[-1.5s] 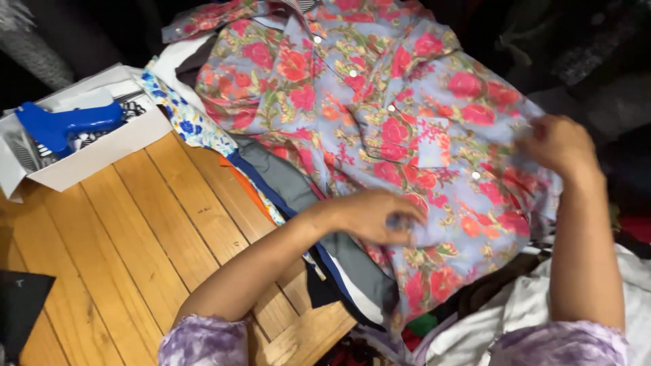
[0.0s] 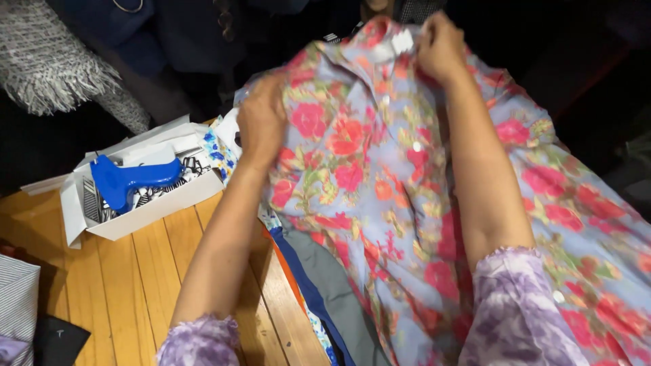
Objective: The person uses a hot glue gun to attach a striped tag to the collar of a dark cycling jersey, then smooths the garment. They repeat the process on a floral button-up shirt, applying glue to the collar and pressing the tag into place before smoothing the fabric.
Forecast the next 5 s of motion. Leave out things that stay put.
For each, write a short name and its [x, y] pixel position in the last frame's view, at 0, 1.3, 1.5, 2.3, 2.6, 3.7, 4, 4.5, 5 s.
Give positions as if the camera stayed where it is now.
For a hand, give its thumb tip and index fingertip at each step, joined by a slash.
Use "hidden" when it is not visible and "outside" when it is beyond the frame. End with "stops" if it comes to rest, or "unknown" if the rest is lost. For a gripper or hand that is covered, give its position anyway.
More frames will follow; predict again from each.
blue floral button-up shirt: [432, 203] [427, 200] [423, 201] [427, 205] [429, 200] [432, 198] [444, 198] [427, 197] [430, 193]
left hand: [277, 93]/[286, 75] [399, 146]/[398, 149] [379, 131]/[379, 125] [407, 152]/[398, 144] [378, 140]/[385, 140] [415, 197]/[417, 172] [331, 172]/[338, 159] [248, 195]/[249, 188] [298, 162]/[301, 153]
right hand: [426, 33]/[426, 34] [493, 79]/[495, 77] [446, 69]/[451, 50] [424, 59]/[420, 57] [463, 98]/[456, 93] [431, 138]/[426, 133] [443, 126]/[430, 120] [415, 143]/[413, 139] [457, 110]/[459, 102]

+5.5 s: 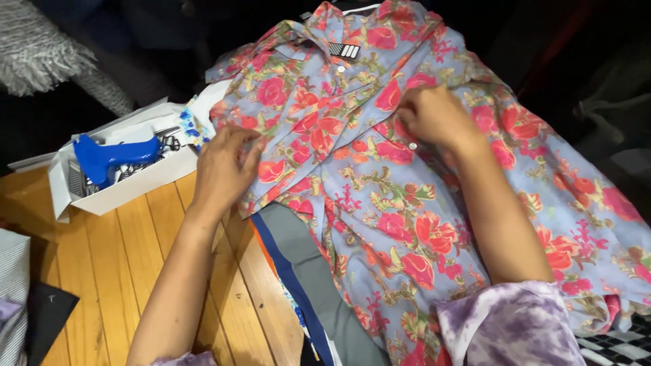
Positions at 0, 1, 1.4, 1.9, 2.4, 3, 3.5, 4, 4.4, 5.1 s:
blue floral button-up shirt: [407, 168] [408, 172] [407, 175] [408, 171] [407, 167] [400, 168] [382, 184] [354, 209] [337, 217] [307, 254]
left hand: [263, 145]/[259, 137] [316, 95]/[320, 68] [348, 133]/[356, 114] [354, 149]/[356, 134] [245, 111]/[230, 103] [187, 67]/[239, 76] outside outside outside outside
right hand: [399, 114]/[400, 110] [379, 111]/[358, 91] [380, 144]/[388, 85] [430, 109]/[430, 98] [358, 90]/[359, 68] [241, 95]/[235, 83] [160, 263]/[155, 258] [127, 330]/[135, 314] [124, 305]/[91, 297] [45, 365]/[37, 308]

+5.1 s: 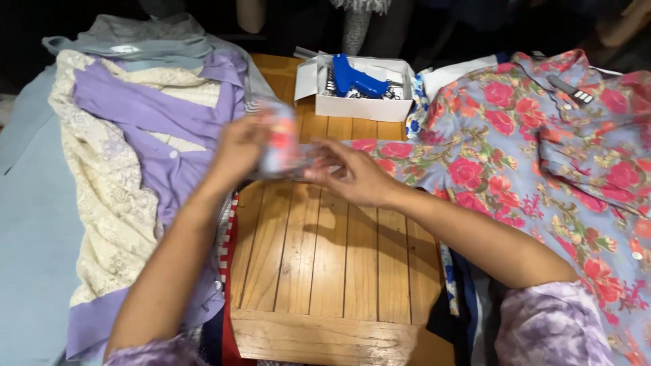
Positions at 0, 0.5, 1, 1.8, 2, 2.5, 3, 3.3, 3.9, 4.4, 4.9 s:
blue floral button-up shirt: [570, 208] [611, 228] [600, 226] [594, 221] [605, 217] [574, 217] [576, 202] [570, 214] [618, 199] [619, 218] [633, 216]
left hand: [273, 127]/[277, 126] [490, 125]/[494, 111] [455, 142]/[446, 145] [484, 126]/[466, 126] [479, 102]/[475, 99] [487, 91]/[481, 78] [486, 55]/[482, 57] [463, 72]/[465, 74] [496, 192]/[511, 181] [466, 214]/[487, 207] [482, 212]/[472, 211]
right hand: [311, 180]/[313, 142] [637, 113]/[634, 116] outside outside outside [601, 86]/[603, 69] [621, 54]/[628, 49] [560, 83]/[576, 68] [559, 231]/[572, 208] [524, 360]/[551, 342] [579, 363]/[569, 356]

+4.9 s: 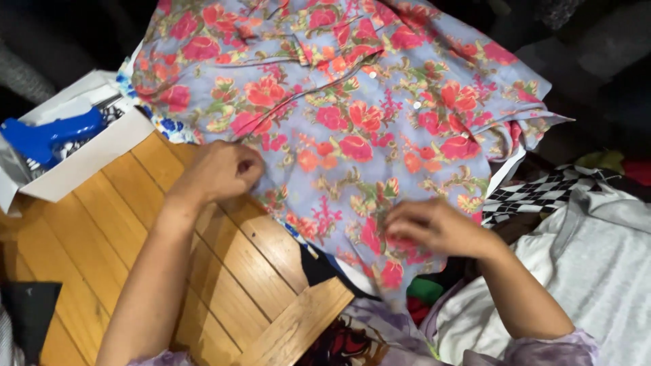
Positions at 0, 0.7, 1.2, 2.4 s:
left hand: [260, 170]/[258, 172] [453, 132]/[457, 129] [464, 111]/[462, 117] [401, 57]/[405, 46]
right hand: [389, 228]/[383, 227] [471, 138]/[494, 108] [568, 155]/[552, 147] [450, 63]/[455, 44]

